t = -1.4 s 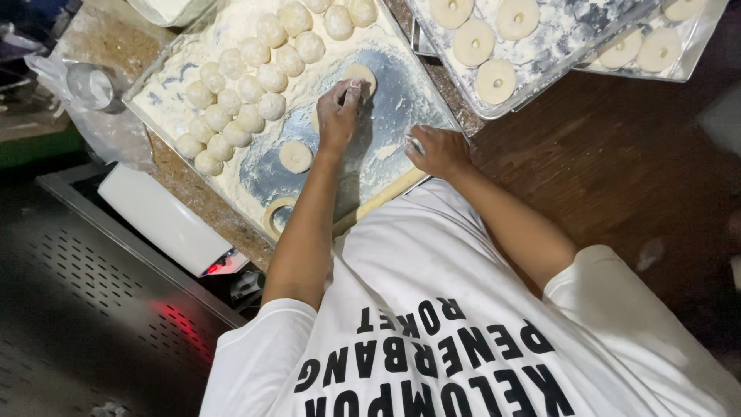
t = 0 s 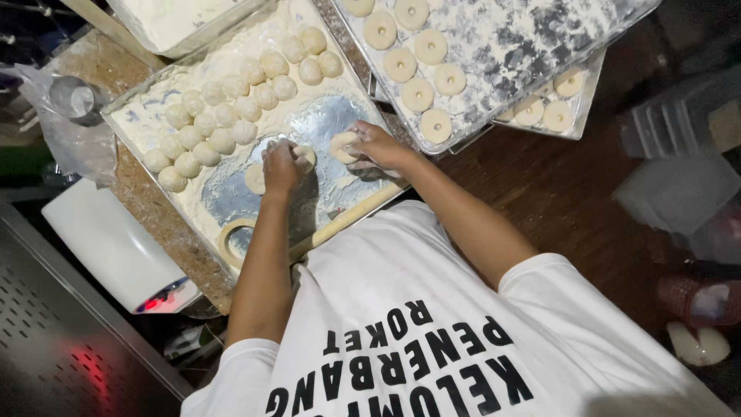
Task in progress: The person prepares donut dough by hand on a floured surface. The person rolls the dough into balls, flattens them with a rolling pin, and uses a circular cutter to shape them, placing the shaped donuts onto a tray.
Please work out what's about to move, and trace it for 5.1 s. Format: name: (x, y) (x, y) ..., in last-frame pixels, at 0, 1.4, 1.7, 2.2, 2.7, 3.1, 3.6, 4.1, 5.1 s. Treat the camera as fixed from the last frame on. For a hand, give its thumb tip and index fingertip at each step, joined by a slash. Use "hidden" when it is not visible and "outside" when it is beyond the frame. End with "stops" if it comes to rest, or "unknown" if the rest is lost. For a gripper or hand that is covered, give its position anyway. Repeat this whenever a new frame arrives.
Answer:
small metal hole cutter: (294, 152) (344, 170) (373, 148) (366, 154) (367, 165) (376, 154) hidden hidden (339, 210)
raw dough donut: (303, 159) (347, 161) (377, 139) (370, 147) (370, 158) (381, 147) (445, 108) (462, 101) (461, 103)
raw dough donut: (257, 177) (257, 177) (257, 177) (257, 177) (257, 177) (257, 177) (257, 177) (257, 177) (277, 181)
left hand: (303, 158)/(295, 150) (342, 164)/(334, 159) (372, 140)/(364, 135) (360, 146)/(349, 141) (363, 156)/(351, 151) (374, 144)/(362, 140) (445, 104)/(437, 96) (411, 122)/(410, 116) (282, 184)/(271, 181)

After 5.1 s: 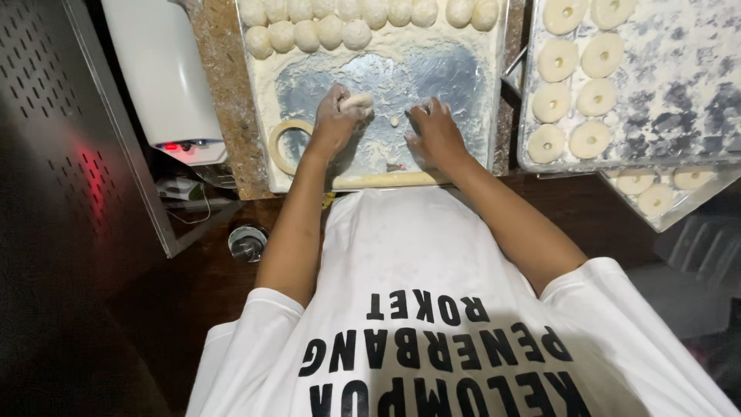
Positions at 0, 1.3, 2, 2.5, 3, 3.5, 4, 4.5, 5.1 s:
raw dough donut: (355, 104) (314, 107) (482, 65) outside (661, 2) (652, 8) (659, 6) (666, 5) (666, 5)
left hand: (358, 111)/(350, 101) (292, 99)/(307, 91) (471, 75)/(456, 46) (485, 106)/(468, 83) (495, 112)/(466, 90) (470, 124)/(453, 102) (411, 86)/(396, 68) outside outside
right hand: (412, 140)/(412, 115) outside (510, 17)/(469, 20) (657, 5)/outside outside (647, 22)/outside (648, 4)/outside outside outside

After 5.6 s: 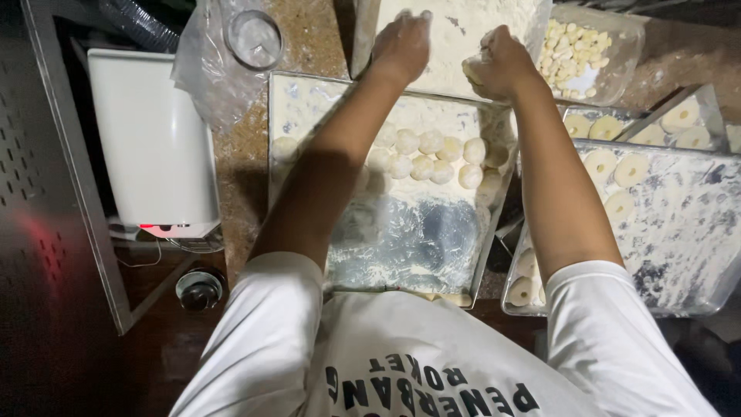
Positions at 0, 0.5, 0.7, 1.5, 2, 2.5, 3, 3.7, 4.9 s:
dough ball: (397, 87) (440, 72) (393, 193) (382, 228) (382, 228) (382, 228) (382, 228) (381, 233) (393, 227)
dough ball: (477, 70) (500, 102) (456, 203) (434, 228) (434, 228) (433, 227) (441, 230) (454, 234) (425, 231)
dough ball: (383, 131) (383, 131) (383, 131) (375, 131) (439, 50) (463, 65) (398, 181) (342, 221) (340, 219)
left hand: (421, 39)/(423, 38) (447, 88)/(439, 57) (404, 207)/(415, 188) (385, 144)/(383, 123) (449, 58)/(443, 33) (464, 72)/(461, 53) (407, 176)/(407, 160) (351, 237)/(350, 203) (391, 240)/(402, 218)
right hand: (472, 62)/(484, 54) (488, 114)/(492, 81) (440, 206)/(446, 191) (326, 279)/(303, 259) (368, 255)/(351, 239) (446, 236)/(443, 226) (427, 255)/(421, 236) (387, 249)/(387, 221) (431, 246)/(430, 233)

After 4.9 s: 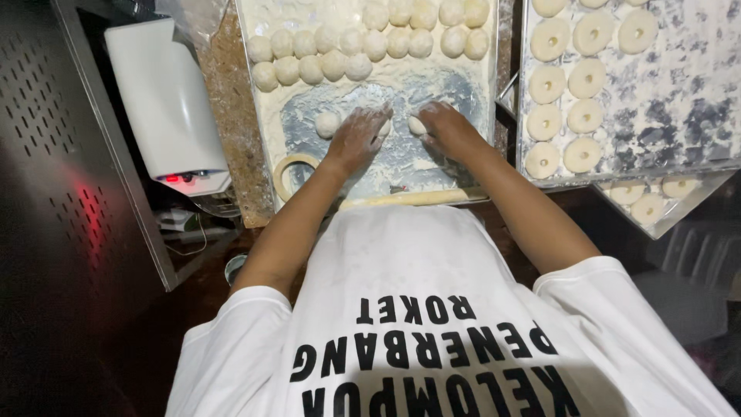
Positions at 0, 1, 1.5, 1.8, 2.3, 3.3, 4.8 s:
wooden rolling pin: (408, 199) (408, 199) (408, 199) (408, 199) (408, 199) (408, 199) (387, 128)
dough ball: (328, 124) (338, 132) (334, 128) (332, 126) (328, 122) (341, 133) hidden
left hand: (384, 140)/(391, 116) (338, 147)/(344, 119) (371, 135)/(381, 124) (379, 137)/(381, 129) (383, 138)/(390, 123) (339, 146)/(343, 120) (342, 114)/(332, 106)
right hand: (428, 141)/(423, 125) (429, 134)/(419, 120) (430, 134)/(419, 122) (425, 137)/(418, 123) (425, 137)/(424, 124) (436, 153)/(433, 123) (432, 110)/(442, 106)

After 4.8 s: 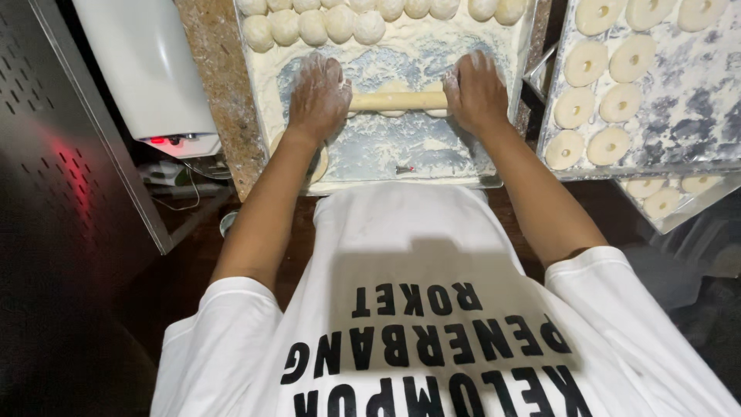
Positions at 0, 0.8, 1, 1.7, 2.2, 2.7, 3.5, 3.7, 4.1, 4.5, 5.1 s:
wooden rolling pin: (397, 102) (402, 115) (407, 82) (407, 115) (416, 65) (406, 118) (406, 164) (406, 164) (406, 164) (406, 164) (395, 120)
dough ball: (393, 100) (393, 100) (393, 100) (393, 100) (393, 100) (393, 100) (385, 115) stops
dough ball: (438, 101) (438, 101) (438, 101) (438, 101) (438, 101) (438, 101) (438, 101) (438, 112) (445, 116) (446, 109) (443, 115)
dough ball: hidden (354, 95) (354, 95) (354, 95) (354, 95) (354, 95) (338, 104) (335, 115) (336, 128) (329, 130) (329, 130)
left hand: (348, 85)/(337, 74) (383, 134)/(351, 76) (382, 58)/outside (389, 116)/(352, 56) (407, 53)/outside (394, 144)/(364, 92) (335, 91)/(327, 80) (336, 99)/(333, 89) (340, 96)/(330, 79) (379, 123)/(390, 101) (358, 137)/(349, 97)
right hand: (449, 83)/(461, 80) (425, 123)/(454, 83) (435, 49)/(473, 0) (431, 106)/(463, 74) (443, 44)/(484, 8) (434, 142)/(460, 102) (402, 100)/(401, 77) (432, 108)/(429, 82) (453, 112)/(458, 101) (459, 109)/(467, 89) (443, 134)/(452, 113)

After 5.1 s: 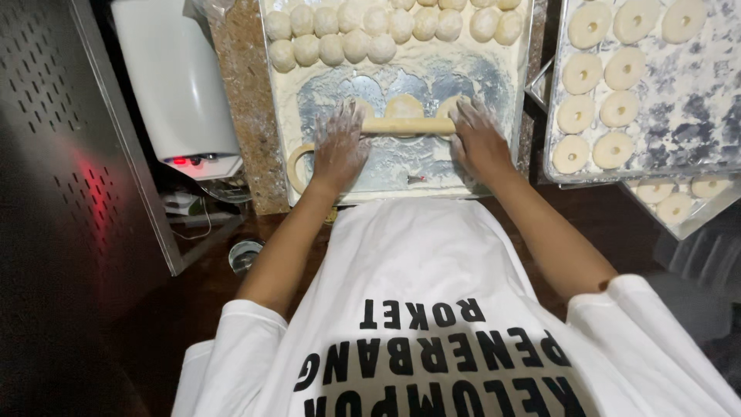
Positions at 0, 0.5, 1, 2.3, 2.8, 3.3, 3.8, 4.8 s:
wooden rolling pin: (408, 126) (410, 116) (415, 94) (418, 163) stops
wooden ring cutter: (310, 169) (310, 169) (310, 169) (349, 130) (348, 116) (352, 122) (352, 138) (348, 128)
left hand: (372, 149)/(364, 113) (391, 138)/(360, 86) (395, 127)/(366, 74) (365, 135)/(327, 106) (367, 125)/(323, 98) (378, 140)/(336, 108) (372, 152)/(336, 123) (369, 128)/(325, 105)
right hand: (452, 144)/(459, 125) (427, 136)/(461, 85) (435, 119)/(466, 74) (461, 168)/(468, 157) (464, 165)/(473, 151) (418, 94)/(418, 77) (414, 98)/(407, 83) (428, 84)/(420, 79)

